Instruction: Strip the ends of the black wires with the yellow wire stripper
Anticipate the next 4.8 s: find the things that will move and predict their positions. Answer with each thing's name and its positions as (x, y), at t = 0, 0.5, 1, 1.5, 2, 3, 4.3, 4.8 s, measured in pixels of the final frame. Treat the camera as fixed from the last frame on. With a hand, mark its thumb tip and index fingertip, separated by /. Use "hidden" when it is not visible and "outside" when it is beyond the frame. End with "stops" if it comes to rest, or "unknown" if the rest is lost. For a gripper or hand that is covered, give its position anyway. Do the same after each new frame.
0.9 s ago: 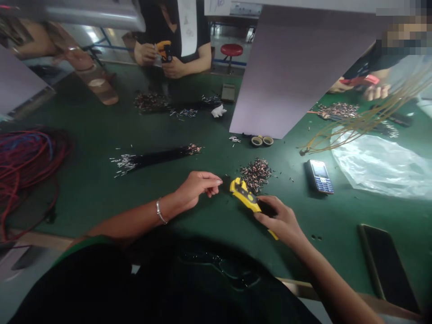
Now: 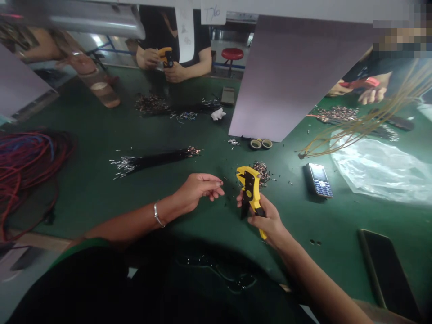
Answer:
single thin black wire: hidden (227, 184) (229, 181) (231, 178) (234, 179) (233, 177) (236, 181) (240, 186)
left hand: (223, 184)/(222, 185) (231, 185)/(230, 186) (234, 182)/(233, 185) (235, 180)/(235, 184) (238, 180)/(235, 182) (236, 181)/(238, 184) (240, 184)/(238, 187) (241, 189)/(241, 191)
right hand: (249, 220)/(242, 195) (244, 222)/(238, 201) (250, 223)/(239, 201) (253, 224)/(239, 201) (251, 222)/(242, 203) (244, 218)/(241, 202) (246, 220)/(242, 209) (244, 217)/(242, 212)

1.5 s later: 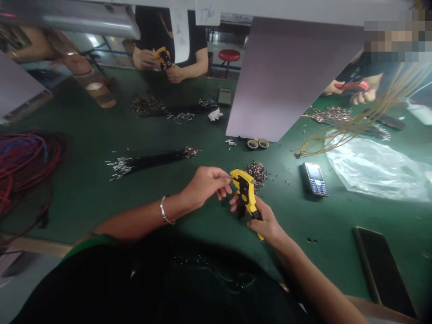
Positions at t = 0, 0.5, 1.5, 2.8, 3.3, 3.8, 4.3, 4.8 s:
yellow and black wire stripper: (246, 194) (250, 196) (249, 195) (251, 199) stops
single thin black wire: (229, 178) (232, 179) (231, 177) (234, 182) (238, 186) stops
left hand: (233, 180)/(233, 184) (235, 181)/(233, 182) (234, 181)/(236, 184) (238, 184)/(236, 187) (239, 189)/(239, 191) stops
right hand: (251, 224)/(237, 201) (249, 222)/(240, 203) (243, 218)/(239, 202) (244, 220)/(240, 209) (242, 218)/(240, 212) (242, 217)/(241, 212) (244, 220)/(240, 211) (246, 221)/(242, 213)

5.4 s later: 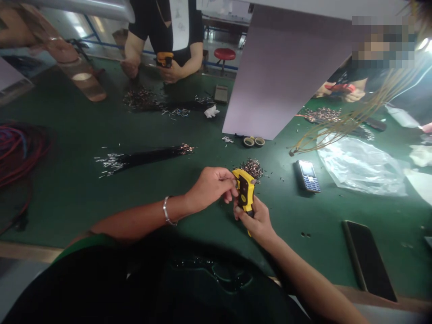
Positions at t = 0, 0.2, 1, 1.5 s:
single thin black wire: (233, 178) (233, 178) (238, 181) (238, 185)

